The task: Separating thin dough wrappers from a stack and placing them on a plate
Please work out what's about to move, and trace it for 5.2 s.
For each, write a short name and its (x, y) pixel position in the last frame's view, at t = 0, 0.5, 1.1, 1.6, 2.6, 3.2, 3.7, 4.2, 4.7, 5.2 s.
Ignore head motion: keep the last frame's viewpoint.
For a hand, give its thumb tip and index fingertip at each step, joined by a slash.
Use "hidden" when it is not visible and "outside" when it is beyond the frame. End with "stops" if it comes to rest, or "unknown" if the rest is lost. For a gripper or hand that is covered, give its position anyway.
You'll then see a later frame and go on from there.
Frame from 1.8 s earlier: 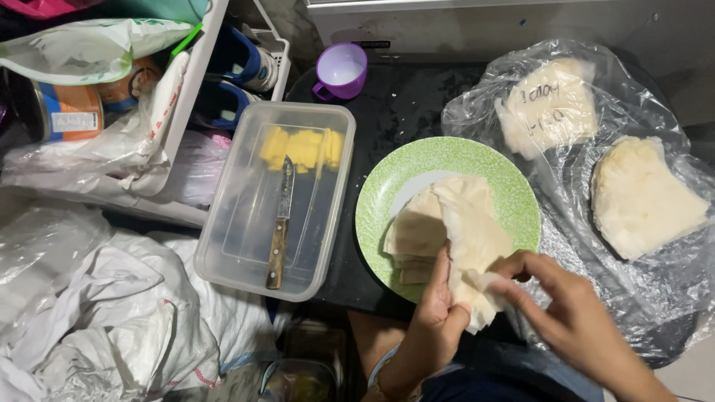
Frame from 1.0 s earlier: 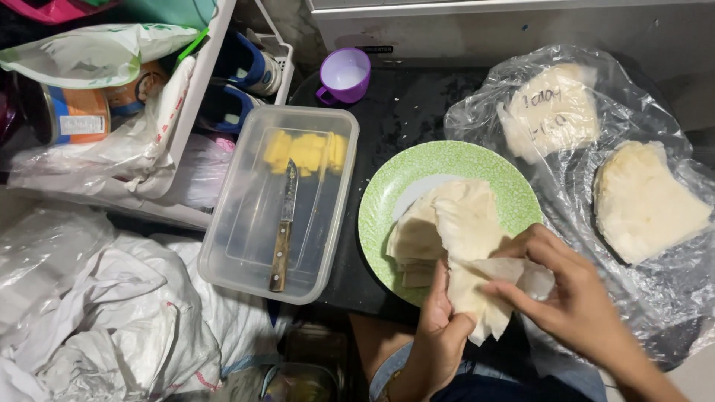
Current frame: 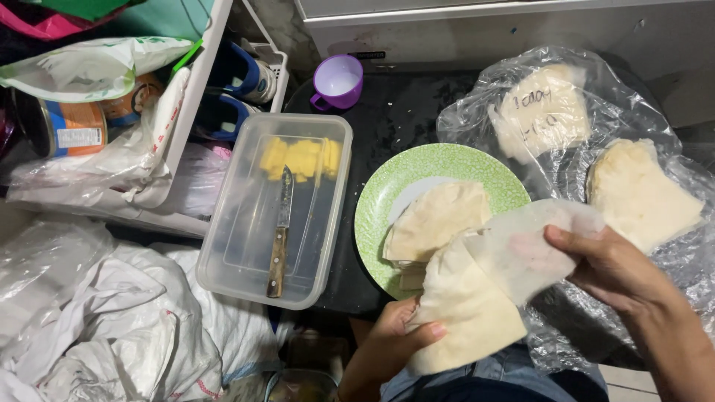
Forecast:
small bunch of thin dough wrappers: (464, 307) (427, 311) (449, 310) (457, 266) (459, 257) (463, 274) (461, 267) (468, 277) (446, 289) (398, 276)
thin translucent dough wrapper: (531, 246) (705, 122) (642, 198) (642, 184) (639, 200) stops
thin translucent dough wrapper: hidden hidden hidden hidden hidden hidden hidden hidden (534, 256) (631, 208)
left hand: (444, 327)/(454, 300) (412, 327)/(422, 307) (429, 327)/(436, 308) (416, 287)/(422, 264) (440, 283)/(443, 237) (469, 293)/(461, 270) (470, 292)/(449, 252) (461, 293)/(462, 292) (417, 295)/(419, 265) (360, 297)/(359, 275)
right hand: (547, 237)/(531, 220) (669, 188)/(647, 176) (658, 245)/(613, 199) (590, 210)/(598, 162) (483, 313)/(476, 276) (473, 313)/(480, 277) (478, 288)/(470, 278) (478, 286)/(468, 262) (558, 210)/(555, 215) (670, 176)/(650, 176)

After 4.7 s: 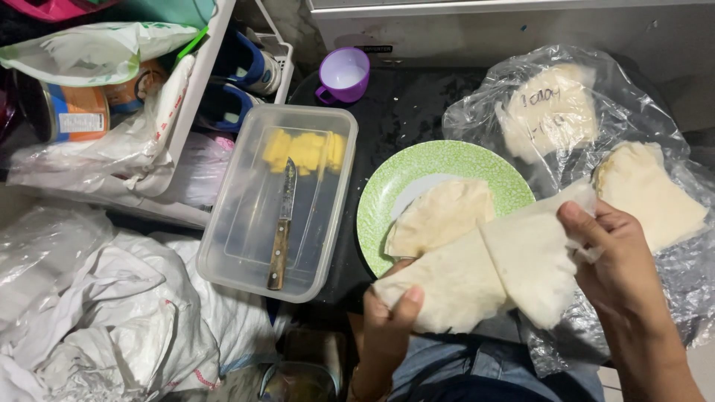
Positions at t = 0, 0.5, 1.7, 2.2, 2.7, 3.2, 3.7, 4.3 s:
small bunch of thin dough wrappers: (449, 285) (402, 271) (439, 218) stops
thin translucent dough wrapper: (538, 255) (638, 210) (504, 265) (509, 273) (504, 280) (506, 280) (498, 286) (489, 271)
left hand: (420, 291)/(423, 261) (362, 291)/(362, 269) (481, 258)/(477, 268) (476, 265)/(473, 274) (482, 260)/(478, 265) (484, 274)/(479, 274) (493, 270)/(487, 248) (476, 265)/(480, 242)
right hand: (565, 210)/(561, 214) (679, 179)/(659, 178) (522, 273)/(526, 268) (531, 253)/(530, 269) (523, 260)/(517, 267) (519, 257)/(519, 263) (498, 269)/(489, 265) (493, 259)/(496, 251)

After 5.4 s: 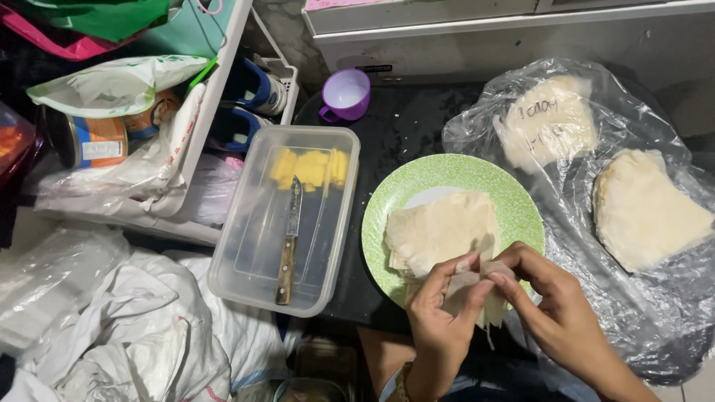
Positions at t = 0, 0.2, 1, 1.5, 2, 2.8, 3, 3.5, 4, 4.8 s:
thin translucent dough wrapper: (487, 290) (484, 295) (495, 298) (512, 290) (552, 301) (667, 230) (658, 208) (670, 199) (705, 169) (705, 169)
thin translucent dough wrapper: hidden hidden hidden (478, 302) (473, 322) (453, 306) (451, 308) (458, 309) (472, 296) (620, 213)
left hand: (486, 282)/(474, 260) (482, 284)/(472, 281) (488, 280)/(469, 274) (470, 293)/(467, 281) (484, 303)/(480, 287) (454, 293)/(436, 303) (455, 296)/(456, 297) (463, 298)/(459, 300) (485, 287)/(470, 288) (497, 279)/(465, 191)
right hand: (495, 277)/(487, 281) (494, 280)/(485, 280) (501, 276)/(496, 275) (540, 283)/(513, 271) (547, 278)/(544, 283) (710, 217)/(708, 201) (670, 213)/(675, 194) (679, 206)/(703, 175) (661, 226)/(709, 189) (641, 200)/(630, 200)

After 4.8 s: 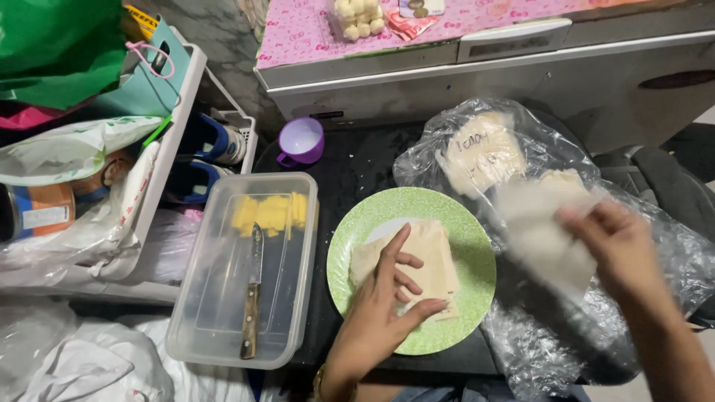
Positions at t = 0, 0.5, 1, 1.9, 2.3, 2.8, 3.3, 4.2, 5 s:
small bunch of thin dough wrappers: (419, 257) (419, 257) (414, 266) (427, 283) (440, 290) (434, 288) (432, 299) (346, 283) (460, 289)
thin translucent dough wrapper: (545, 232) (575, 218) (572, 219) (572, 219) (572, 219) (572, 219) (572, 219) hidden hidden
thin translucent dough wrapper: hidden hidden hidden hidden hidden hidden (458, 285) (586, 220) (570, 218)
left hand: (446, 307)/(409, 227) (397, 295)/(388, 257) (374, 260)/(351, 231) (429, 287)/(419, 268) (431, 291)/(426, 268) (435, 290)/(427, 299) (421, 295)/(425, 299) (332, 289)/(328, 269) (470, 294)/(462, 277)
right hand: (563, 218)/(556, 219) (586, 221)/(627, 205) (460, 286)/(461, 270) (442, 272)/(450, 249) (456, 280)/(454, 280) (448, 286)/(447, 286) (469, 282)/(469, 267) (616, 214)/(611, 200) (483, 284)/(477, 270)

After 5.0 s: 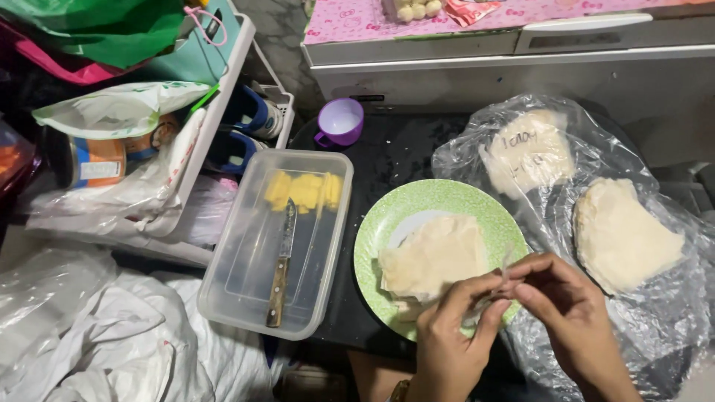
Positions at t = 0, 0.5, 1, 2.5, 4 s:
small bunch of thin dough wrappers: (494, 293) (496, 300) (492, 308) (479, 293) (493, 298)
thin translucent dough wrapper: hidden hidden hidden (518, 286) (626, 236)
left hand: (505, 299)/(499, 280) (489, 286)/(483, 281) (489, 288)/(483, 290) (441, 280)/(452, 302) (475, 282)/(469, 276)
right hand: (516, 290)/(512, 275) (494, 306)/(509, 285) (497, 296)/(503, 304) (541, 255)/(547, 266) (513, 297)/(520, 281)

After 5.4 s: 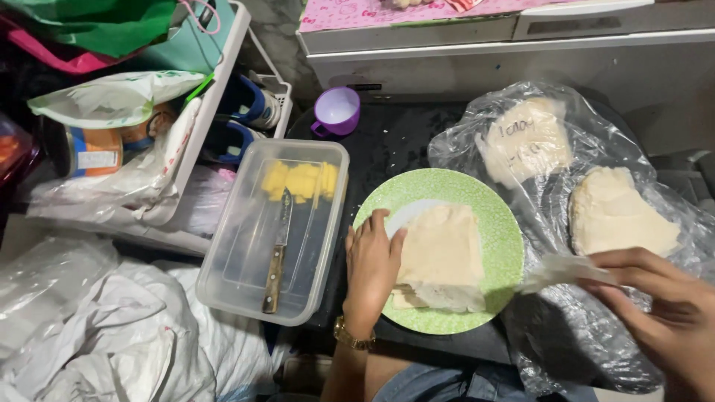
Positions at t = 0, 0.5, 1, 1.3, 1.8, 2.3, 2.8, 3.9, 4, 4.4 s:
small bunch of thin dough wrappers: (564, 271) (496, 317) (443, 277) (451, 288) (452, 286) (454, 284) (454, 291) (669, 321) (667, 319) (644, 231)
left hand: (409, 233)/(393, 217) (415, 245)/(416, 232) (432, 262)/(422, 247) (435, 270)/(430, 267) (439, 271)/(434, 277) (439, 273)/(437, 271) (446, 270)/(442, 268) (591, 225)/(618, 228) (590, 227)/(617, 221) (663, 171)/(654, 200)
right hand: (590, 284)/(582, 273) (506, 308)/(500, 309) (455, 276)/(448, 279) (461, 285)/(451, 282) (448, 286)/(463, 283) (456, 276)/(471, 256) (463, 267)/(467, 262) (678, 348)/(668, 338) (681, 349)/(669, 334) (654, 237)/(645, 203)

